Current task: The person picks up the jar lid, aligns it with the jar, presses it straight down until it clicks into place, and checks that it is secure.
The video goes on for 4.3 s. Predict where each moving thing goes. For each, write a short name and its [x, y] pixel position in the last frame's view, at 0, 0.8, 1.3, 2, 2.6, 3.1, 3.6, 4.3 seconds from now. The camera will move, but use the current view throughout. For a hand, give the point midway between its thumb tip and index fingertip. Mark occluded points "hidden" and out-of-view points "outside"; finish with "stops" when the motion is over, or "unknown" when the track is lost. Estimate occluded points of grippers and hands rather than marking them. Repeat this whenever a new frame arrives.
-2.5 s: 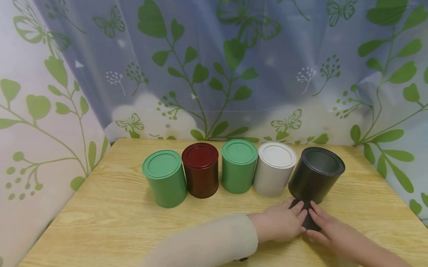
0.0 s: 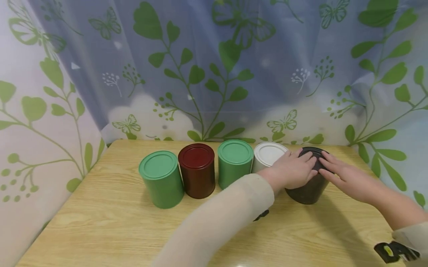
left hand: [314, 164] [312, 168] [314, 172] [310, 171] [308, 171] [304, 173] [304, 176] [308, 185]
right hand: [314, 164] [312, 163] [312, 162] [312, 167] [314, 169] [314, 172] [314, 174] [315, 180]

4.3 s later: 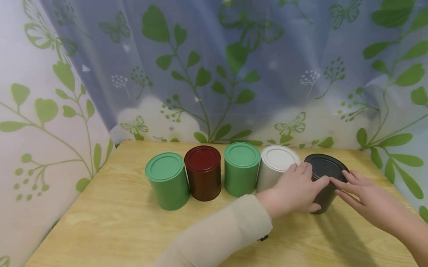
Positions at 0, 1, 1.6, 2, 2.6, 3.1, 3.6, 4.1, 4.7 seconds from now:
left hand: [318, 190] [313, 189] [310, 181] [311, 179] [323, 175] [324, 177] [326, 175] [322, 176] [318, 177]
right hand: [325, 185] [328, 186] [329, 179] [328, 170] [326, 168] [326, 165] [324, 167] [326, 167] [325, 172]

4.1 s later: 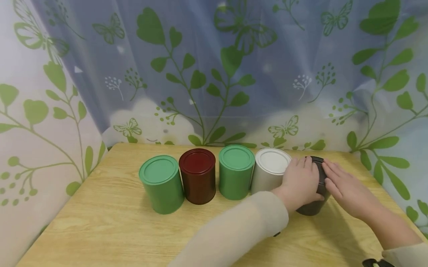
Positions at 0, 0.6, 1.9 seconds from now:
right hand: [318, 169] [317, 174] [312, 178]

